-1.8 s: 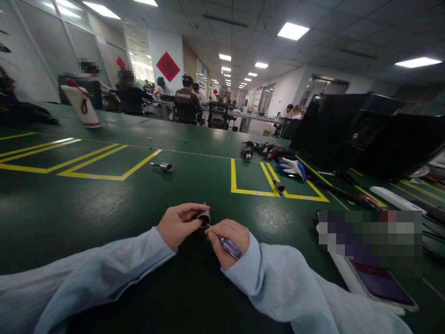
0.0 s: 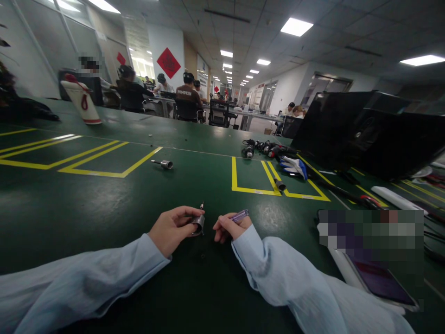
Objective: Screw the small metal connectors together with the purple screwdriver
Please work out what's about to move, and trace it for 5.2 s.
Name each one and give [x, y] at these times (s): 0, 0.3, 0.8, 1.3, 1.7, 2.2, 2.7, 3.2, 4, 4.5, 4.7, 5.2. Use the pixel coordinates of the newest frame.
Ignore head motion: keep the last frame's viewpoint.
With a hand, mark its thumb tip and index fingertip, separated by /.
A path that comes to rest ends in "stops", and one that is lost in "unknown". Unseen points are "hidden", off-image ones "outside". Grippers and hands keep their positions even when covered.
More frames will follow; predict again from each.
small metal connector: [199, 222] [200, 222] [201, 217] [202, 219] [202, 220] [202, 221] [204, 213] [202, 212] [202, 212] [203, 203] [204, 200] [200, 201]
purple screwdriver: [236, 218] [235, 219] [238, 233] [225, 249] [217, 263] [221, 261] [236, 231] [236, 226] [236, 235] [241, 222] stops
left hand: [202, 227]/[202, 215] [204, 227]/[203, 215] [207, 223]/[208, 205] [207, 223]/[209, 209] [207, 222]/[210, 210] [204, 223]/[210, 210] [206, 220]/[207, 204] [205, 216]/[205, 202] [202, 218]/[208, 203] [195, 215]/[213, 214] [192, 215]/[212, 216] [196, 213]/[211, 211]
right hand: [217, 215]/[215, 228] [215, 217]/[213, 231] [221, 225]/[213, 234] [209, 236]/[205, 239] [204, 244]/[204, 247] [206, 245]/[204, 248] [216, 223]/[208, 227] [219, 216]/[211, 221] [219, 225]/[210, 231] [222, 218]/[217, 228] stops

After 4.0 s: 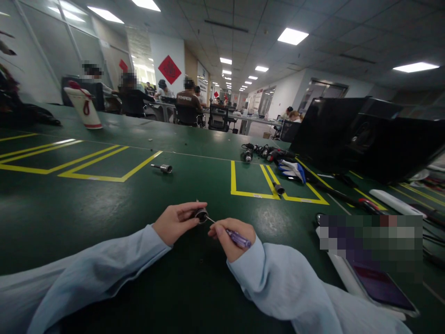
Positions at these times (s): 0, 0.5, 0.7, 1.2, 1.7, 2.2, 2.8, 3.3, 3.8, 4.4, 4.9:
small metal connector: [201, 215] [202, 206] [203, 204] [199, 205] [207, 205] stops
purple screwdriver: [234, 238] [239, 225] [239, 224] [239, 226] [239, 227] [231, 228] [228, 234] [226, 235] [234, 223] [233, 219] [236, 226]
left hand: [201, 222]/[207, 207] [195, 219]/[212, 217] [191, 219]/[211, 219] [196, 216]/[210, 215] [210, 212]/[211, 196] [210, 213]/[210, 199] [210, 211]/[210, 199] [211, 210]/[211, 200] [205, 210]/[208, 198] [206, 213]/[206, 199] [207, 212]/[210, 199]
right hand: [218, 227]/[209, 234] [220, 221]/[216, 231] [220, 221]/[216, 232] [220, 222]/[217, 233] [225, 218]/[217, 225] [217, 220]/[210, 225] [215, 224]/[208, 229] [213, 225]/[207, 231] [213, 219]/[210, 231] [216, 225]/[216, 239] [220, 218]/[213, 225]

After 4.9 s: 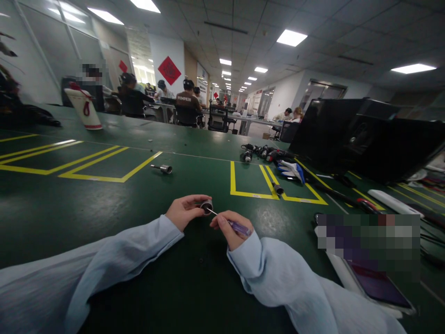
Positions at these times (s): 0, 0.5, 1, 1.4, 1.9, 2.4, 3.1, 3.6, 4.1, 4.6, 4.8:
small metal connector: [206, 207] [207, 210] [206, 210] [206, 211] [204, 207] [204, 207] [204, 209] [199, 216] [200, 217] [199, 216] [199, 220]
purple screwdriver: [235, 225] [228, 230] [226, 235] [225, 234] [232, 229] [232, 230] [243, 215] [235, 219] [233, 220] [231, 223] [231, 224]
left hand: [207, 212]/[210, 199] [209, 213]/[212, 200] [207, 210]/[213, 202] [207, 210]/[213, 203] [207, 209]/[207, 198] [207, 209]/[208, 199] [207, 211]/[209, 201] [206, 215]/[205, 205] [205, 217]/[205, 207] [206, 216]/[204, 207] [206, 221]/[204, 211]
right hand: [219, 217]/[212, 224] [213, 222]/[207, 228] [211, 226]/[205, 230] [211, 225]/[205, 230] [208, 232]/[214, 254] [209, 231]/[213, 255] [225, 210]/[224, 230] [217, 212]/[215, 225] [215, 215]/[212, 228] [213, 221]/[211, 234] [212, 223]/[210, 236]

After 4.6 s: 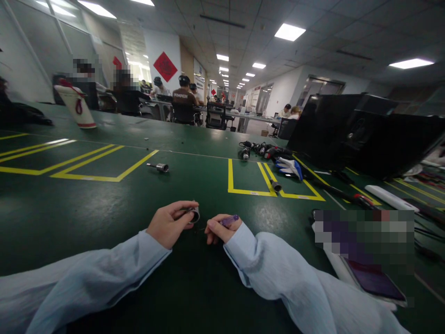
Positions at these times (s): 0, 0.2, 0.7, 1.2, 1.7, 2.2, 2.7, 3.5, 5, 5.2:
small metal connector: [193, 215] [193, 219] [195, 222] [201, 223] [203, 223] [200, 220] [197, 203] [199, 210] [200, 215] [200, 216]
purple screwdriver: [227, 222] [226, 223] [228, 222] [227, 224] [231, 222] [228, 224] [230, 226] [226, 239] [220, 251] [220, 252]
left hand: [200, 215]/[199, 205] [200, 220]/[199, 209] [202, 223]/[201, 212] [207, 223]/[207, 213] [208, 225]/[208, 214] [206, 218]/[205, 209] [200, 205]/[201, 194] [206, 211]/[205, 201] [205, 213]/[207, 204] [205, 214]/[208, 206]
right hand: [207, 219]/[206, 233] [207, 221]/[205, 235] [208, 222]/[208, 235] [207, 225]/[208, 239] [210, 222]/[211, 237] [209, 223]/[209, 236] [213, 221]/[210, 235] [209, 229]/[203, 236] [207, 234]/[202, 239] [205, 236]/[201, 241]

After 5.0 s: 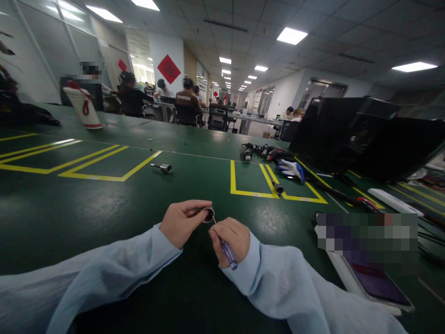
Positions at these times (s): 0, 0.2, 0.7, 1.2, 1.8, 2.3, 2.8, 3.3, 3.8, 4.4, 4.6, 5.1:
small metal connector: [207, 214] [207, 215] [155, 172] [156, 175] [160, 178] [207, 204] [219, 209] stops
purple screwdriver: [227, 250] [226, 251] [221, 248] [216, 251] [217, 249] [251, 218] [245, 223] [250, 214] [249, 211] [249, 212] [250, 212] [239, 212]
left hand: [211, 213]/[213, 204] [211, 214]/[214, 206] [159, 173]/[161, 165] [180, 198]/[182, 181] [164, 182]/[166, 172] [212, 215]/[209, 203] [228, 213]/[221, 213] [227, 210]/[219, 211] stops
right hand: [214, 233]/[209, 238] [212, 235]/[208, 240] [207, 242]/[206, 244] [203, 243]/[204, 245] [207, 239]/[206, 241] [240, 209]/[229, 212] [234, 215]/[230, 216] [235, 210]/[233, 212] stops

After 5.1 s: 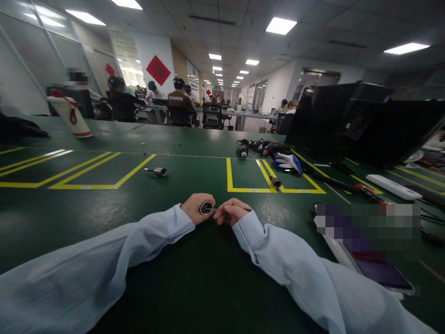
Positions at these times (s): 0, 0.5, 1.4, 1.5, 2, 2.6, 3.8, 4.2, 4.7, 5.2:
purple screwdriver: [229, 211] [228, 211] [230, 210] [230, 210] [234, 212] [234, 210] [227, 207] [236, 218] [233, 221] [226, 212]
right hand: [225, 209]/[224, 209] [225, 210]/[223, 212] [224, 209]/[222, 211] [224, 209]/[222, 212] [221, 207]/[218, 211] [221, 206]/[218, 209] [223, 207]/[221, 208] [219, 210]/[216, 213] [219, 215]/[214, 218] [222, 211]/[219, 213]

